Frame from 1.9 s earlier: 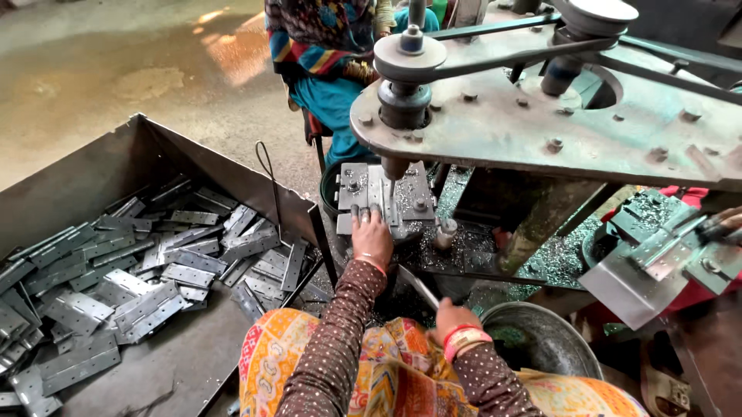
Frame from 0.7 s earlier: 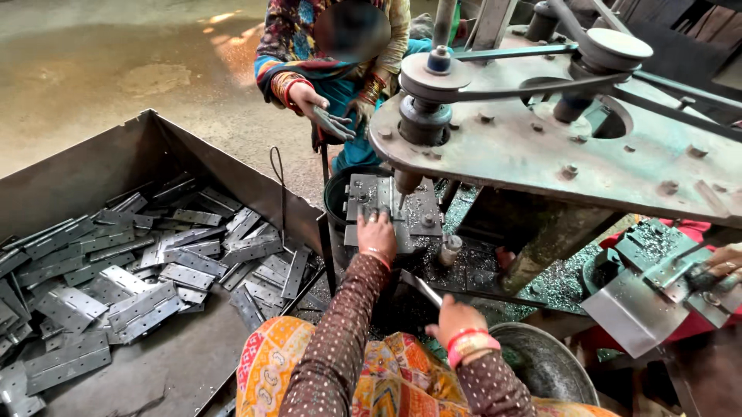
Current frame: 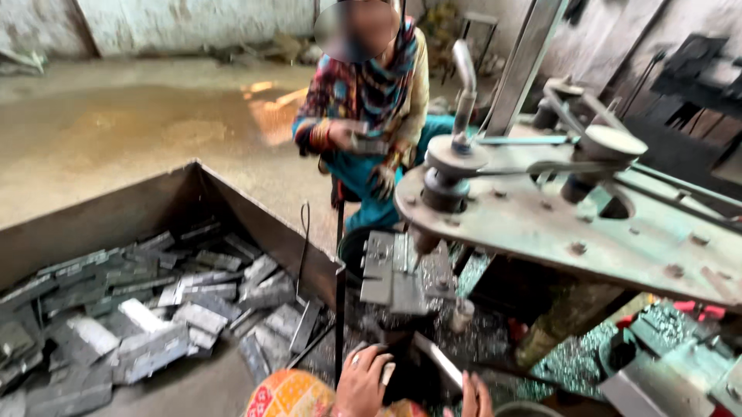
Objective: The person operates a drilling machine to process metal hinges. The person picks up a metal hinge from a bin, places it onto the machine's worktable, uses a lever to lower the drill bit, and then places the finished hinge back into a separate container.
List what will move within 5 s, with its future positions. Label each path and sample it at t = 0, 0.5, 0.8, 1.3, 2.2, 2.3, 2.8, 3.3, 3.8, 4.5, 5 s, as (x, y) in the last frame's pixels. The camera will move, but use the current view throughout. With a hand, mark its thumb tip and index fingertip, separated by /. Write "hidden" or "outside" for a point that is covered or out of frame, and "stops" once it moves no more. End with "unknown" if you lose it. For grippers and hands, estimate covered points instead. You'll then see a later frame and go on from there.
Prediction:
steel hinge with holes: (269, 294) (269, 294) (269, 294) (269, 294) (269, 294) (269, 294) (269, 294) (269, 294) (269, 293) (311, 322) (407, 303)
left hand: (391, 363)/(390, 352) (368, 356)/(366, 352) (369, 363)/(366, 353) (375, 366)/(373, 358) (379, 374)/(378, 363) (383, 373)/(379, 364) (383, 373)/(378, 363) (273, 304)/(271, 288) (267, 310)/(268, 299) (287, 336)/(287, 323) (395, 328)/(374, 310)
right hand: (441, 395)/(459, 360) (463, 410)/(490, 385) (461, 405)/(489, 384) (455, 406)/(485, 381) (452, 403)/(483, 378) (451, 401)/(482, 376) (453, 396)/(477, 374) (454, 393)/(482, 374) (458, 392)/(478, 372) (447, 396)/(470, 377) (447, 397)/(467, 376)

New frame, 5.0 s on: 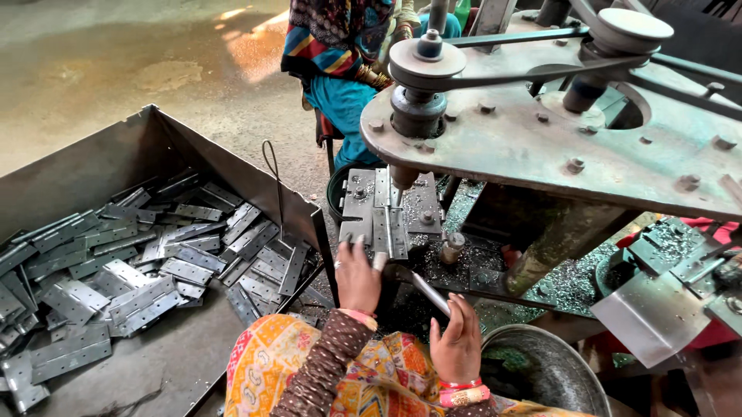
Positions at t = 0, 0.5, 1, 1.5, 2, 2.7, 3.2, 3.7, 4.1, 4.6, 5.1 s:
metal drill feed lever: (430, 293) (425, 290) (424, 307) (425, 310) (426, 306) (422, 307) (427, 306) (427, 298) (428, 304) (421, 313) (421, 314)
steel hinge with holes: (390, 232) (389, 222) (391, 218) (392, 206) (390, 195) (386, 187) (399, 248) (394, 204) (389, 235) (393, 226) (392, 208)
left hand: (381, 257)/(359, 241) (394, 253)/(384, 243) (389, 246)/(385, 240) (396, 237)/(389, 228) (395, 226)/(390, 223) (387, 218)/(386, 219) (386, 272)/(388, 258) (402, 226)/(393, 220) (389, 257)/(376, 236) (390, 244)/(383, 234) (388, 230)/(389, 217)
right hand: (434, 318)/(452, 299) (435, 316)/(446, 293) (436, 354)/(451, 341) (433, 352)/(453, 337) (437, 345)/(448, 334) (430, 366)/(447, 343) (434, 330)/(446, 305) (436, 326)/(450, 299) (432, 326)/(445, 300) (440, 362)/(455, 338) (430, 361)/(450, 341)

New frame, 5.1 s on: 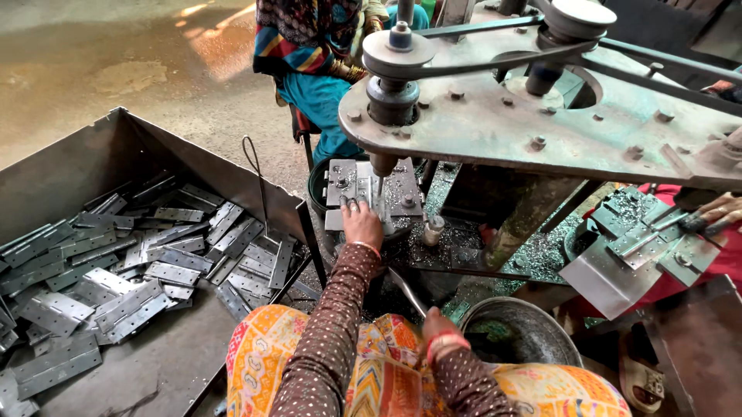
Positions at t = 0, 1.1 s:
steel hinge with holes: (373, 195) (366, 181)

